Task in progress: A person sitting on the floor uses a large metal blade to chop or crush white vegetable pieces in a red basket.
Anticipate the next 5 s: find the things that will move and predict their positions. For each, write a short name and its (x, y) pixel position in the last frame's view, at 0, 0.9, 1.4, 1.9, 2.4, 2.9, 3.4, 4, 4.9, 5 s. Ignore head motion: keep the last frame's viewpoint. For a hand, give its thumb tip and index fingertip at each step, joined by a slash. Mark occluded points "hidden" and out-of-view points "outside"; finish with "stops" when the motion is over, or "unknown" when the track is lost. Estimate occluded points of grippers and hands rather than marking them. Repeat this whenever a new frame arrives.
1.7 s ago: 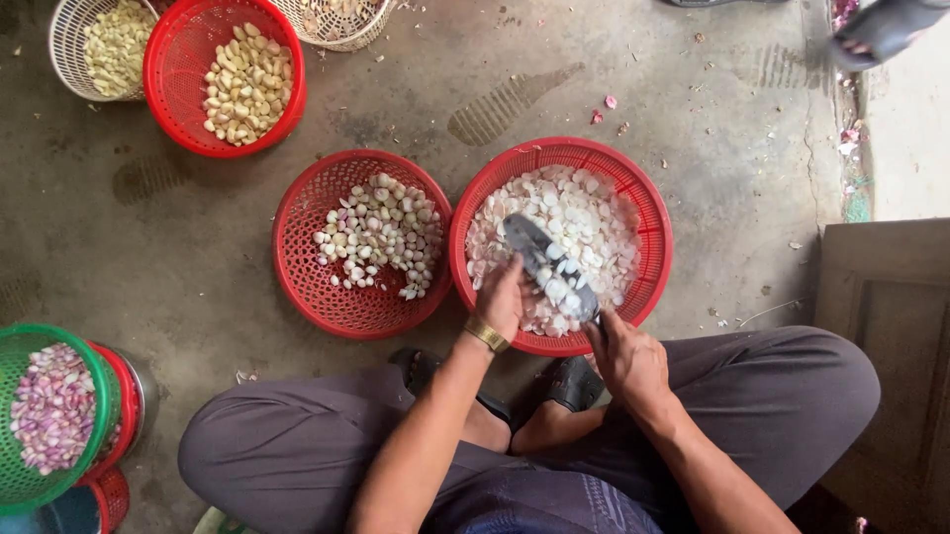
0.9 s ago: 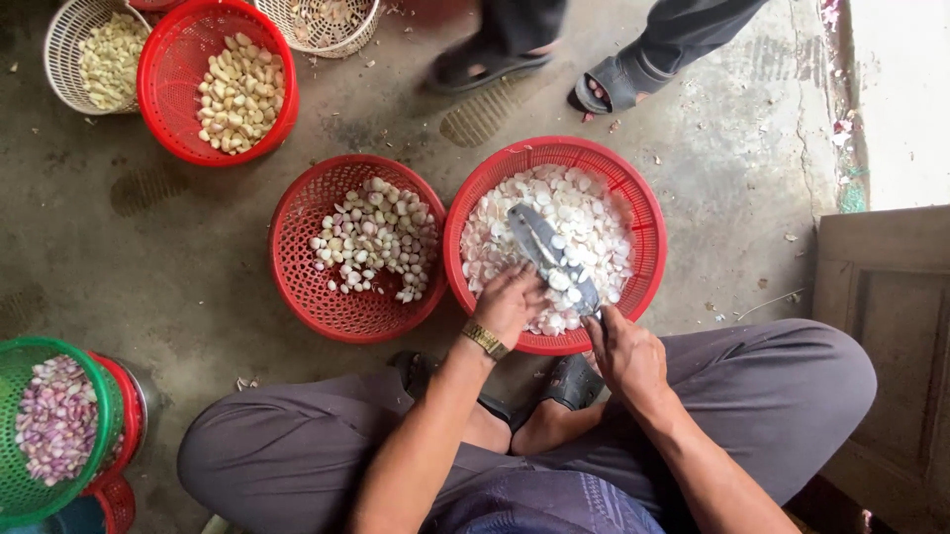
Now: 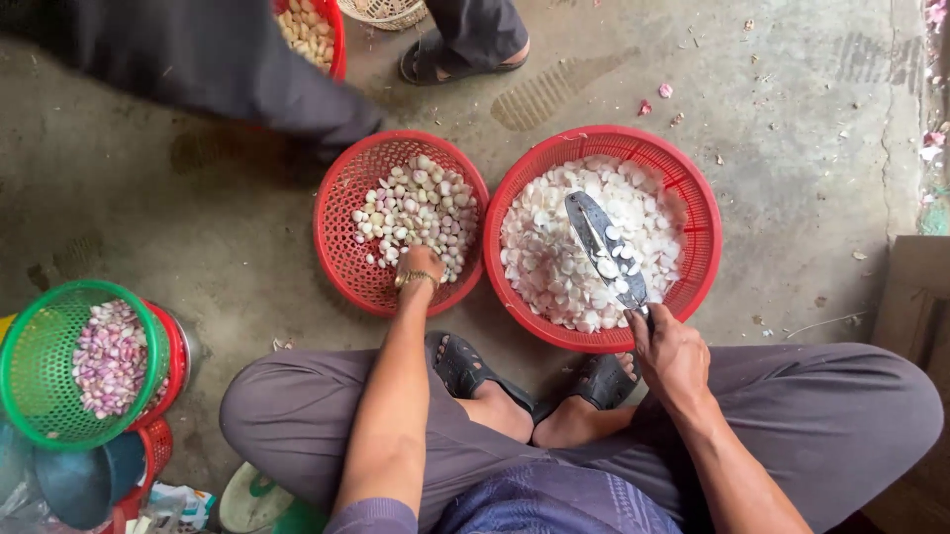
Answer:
large metal slicing knife with black handle: (609, 255) (585, 265) (584, 262) (589, 260) (598, 259) (608, 255) (606, 255) (595, 255) (590, 266) (598, 253)
left hand: (439, 261)/(439, 264) (482, 219)/(488, 219) (541, 238)/(546, 256) (552, 236)/(557, 255) (571, 240)/(568, 255) (408, 257)/(404, 250) (423, 237)/(426, 249) (511, 226)/(515, 218) (553, 230)/(562, 237) (567, 243)/(575, 249)
right hand: (631, 315)/(644, 316) (618, 325)/(630, 318) (619, 325)/(633, 314) (622, 324)/(635, 315) (626, 324)/(639, 319) (629, 318)/(640, 320) (627, 317)/(639, 318) (623, 319)/(633, 316) (616, 329)/(628, 322) (623, 316)/(637, 315)

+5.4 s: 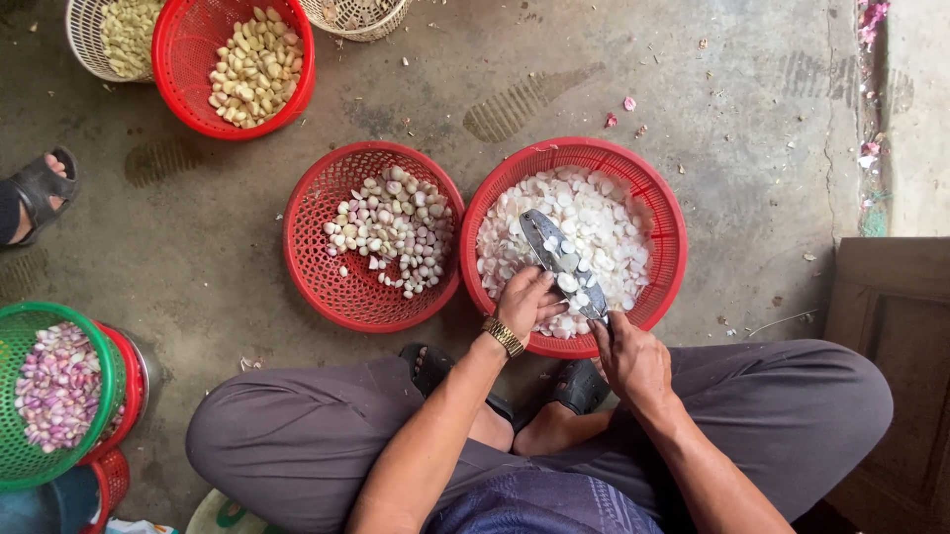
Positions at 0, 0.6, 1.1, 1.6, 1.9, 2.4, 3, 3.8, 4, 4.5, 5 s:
large metal slicing knife with black handle: (567, 268) (557, 281) (570, 270) (556, 289) (562, 280) (572, 268) (561, 281) (561, 279) (562, 277) (590, 268) (583, 271)
left hand: (549, 272)/(552, 276) (528, 256)/(532, 255) (552, 266)/(556, 279) (532, 247)/(535, 248) (533, 255)/(535, 268) (557, 275)/(563, 279) (527, 261)/(531, 260) (535, 258)/(540, 269) (530, 254)/(539, 278) (421, 247)/(425, 244) (408, 283)/(398, 282)
right hand: (593, 326)/(607, 327) (591, 342)/(603, 337) (595, 331)/(607, 328) (591, 350)/(603, 342) (593, 343)/(606, 334) (598, 331)/(611, 329) (594, 345)/(613, 334) (593, 344)/(606, 333) (592, 340)/(606, 330) (608, 328)/(622, 329) (602, 329)/(616, 328)

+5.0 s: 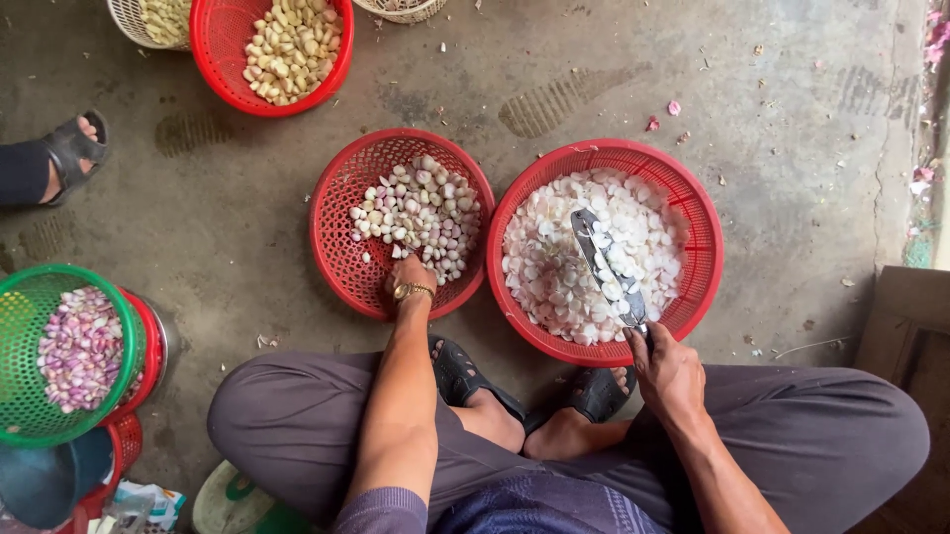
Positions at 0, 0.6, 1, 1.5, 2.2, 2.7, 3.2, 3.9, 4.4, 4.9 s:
large metal slicing knife with black handle: (612, 271) (594, 269) (594, 264) (591, 270) (605, 264) (622, 252) (614, 251) (613, 253) (615, 254) (607, 258)
left hand: (430, 272)/(419, 270) (525, 228)/(539, 232) (566, 249)/(569, 267) (566, 251)/(564, 259) (575, 253)/(571, 241) (602, 284)/(606, 270) (612, 285)/(608, 271) (525, 247)/(527, 248) (438, 259)/(434, 249) (443, 266)/(437, 255)
right hand: (628, 333)/(640, 332) (619, 334)/(635, 322) (616, 330)/(630, 322) (617, 335)/(629, 329) (636, 328)/(648, 304) (642, 322)/(660, 297) (636, 321)/(653, 298) (637, 323)/(656, 303) (634, 324)/(654, 305) (629, 327)/(646, 309)

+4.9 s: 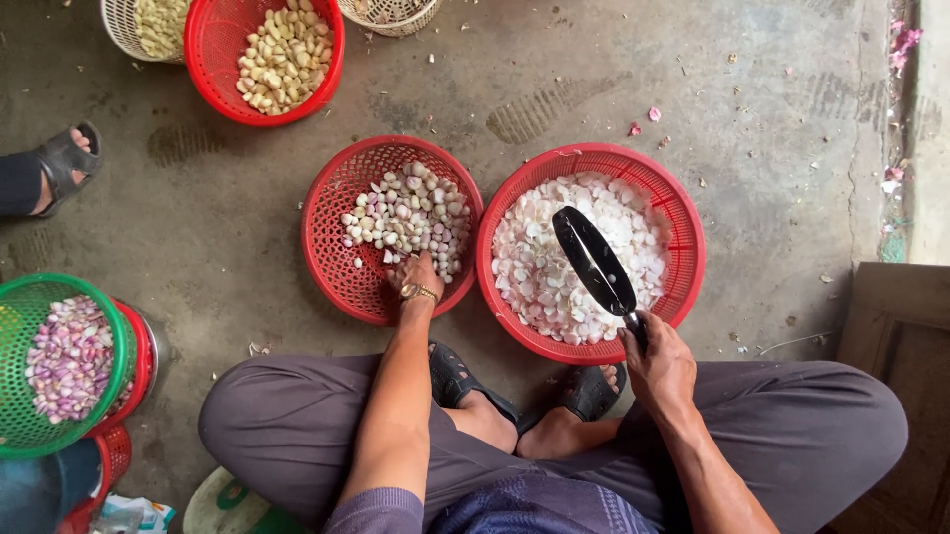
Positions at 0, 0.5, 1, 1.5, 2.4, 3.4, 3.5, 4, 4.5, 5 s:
left hand: (436, 277)/(429, 266) (424, 249)/(424, 254) (528, 258)/(526, 250) (532, 260)/(532, 263) (561, 259)/(564, 271) (511, 242)/(506, 232) (462, 232)/(467, 223) (442, 264)/(435, 259) (523, 239)/(521, 234) (560, 245)/(567, 263)
right hand: (620, 333)/(636, 315) (616, 326)/(631, 320) (605, 333)/(617, 330) (617, 329)/(627, 328) (611, 333)/(624, 337) (614, 335)/(623, 338) (617, 333)/(627, 335) (611, 334)/(621, 337) (614, 333)/(625, 333) (611, 338)/(621, 340)

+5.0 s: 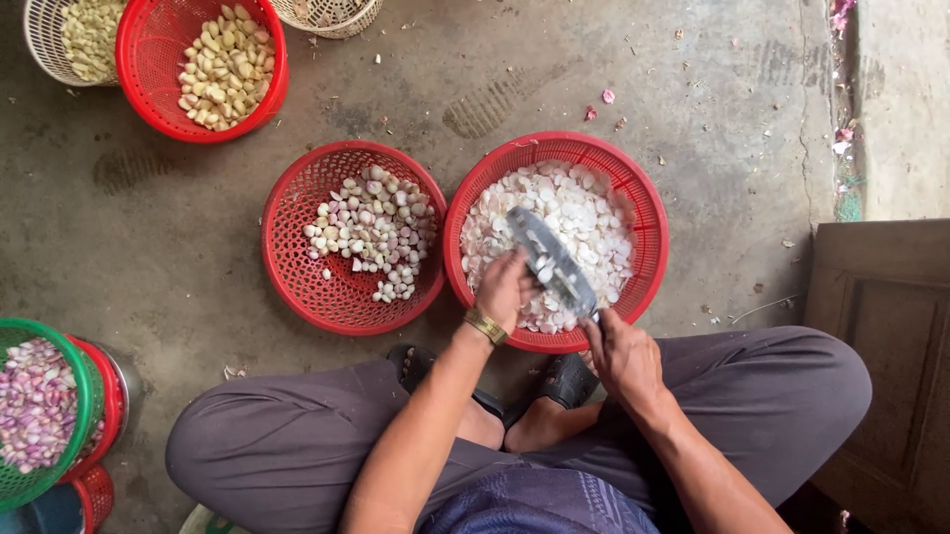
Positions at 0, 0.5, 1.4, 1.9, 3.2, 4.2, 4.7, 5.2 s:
left hand: (524, 237)/(535, 254) (532, 245)/(532, 266) (523, 252)/(524, 264) (412, 282)/(407, 281) (504, 252)/(519, 264) (533, 258)/(522, 263) (494, 256)/(497, 249) (408, 281)/(401, 277)

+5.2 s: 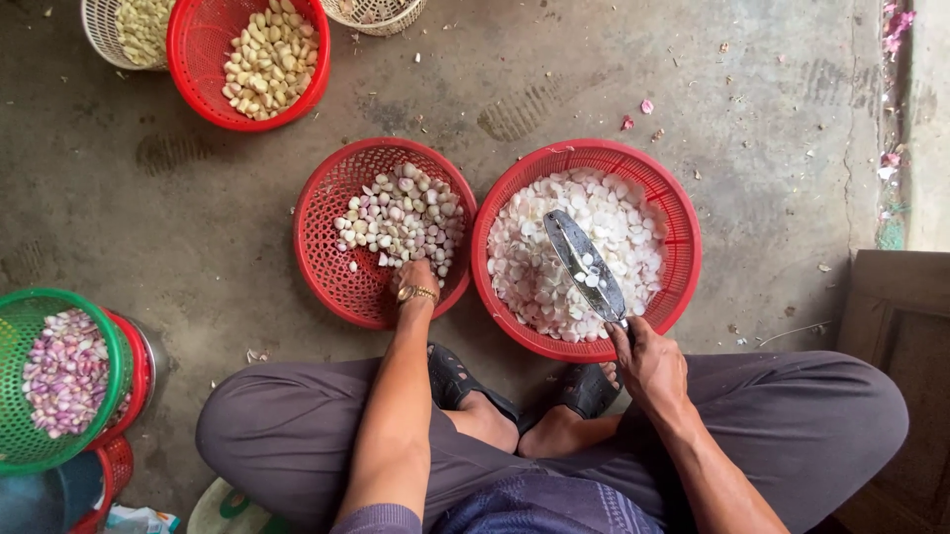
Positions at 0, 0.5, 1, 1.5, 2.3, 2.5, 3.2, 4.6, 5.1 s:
large metal slicing knife with black handle: (588, 268) (584, 269) (566, 284) (571, 276) (576, 274) (597, 262) (591, 266) (561, 284) (566, 279)
left hand: (430, 277)/(423, 273) (434, 237)/(435, 242) (518, 233)/(533, 241) (538, 258)/(539, 268) (548, 251)/(551, 265) (574, 290)/(578, 282) (437, 283)/(429, 284) (529, 249)/(530, 259) (542, 256)/(539, 265)
right hand: (610, 327)/(620, 332) (608, 328)/(616, 331) (598, 340)/(609, 333) (603, 336)/(616, 334) (607, 335)/(621, 332) (619, 324)/(631, 331) (611, 324)/(622, 329) (597, 343)/(609, 333) (600, 341)/(612, 334)

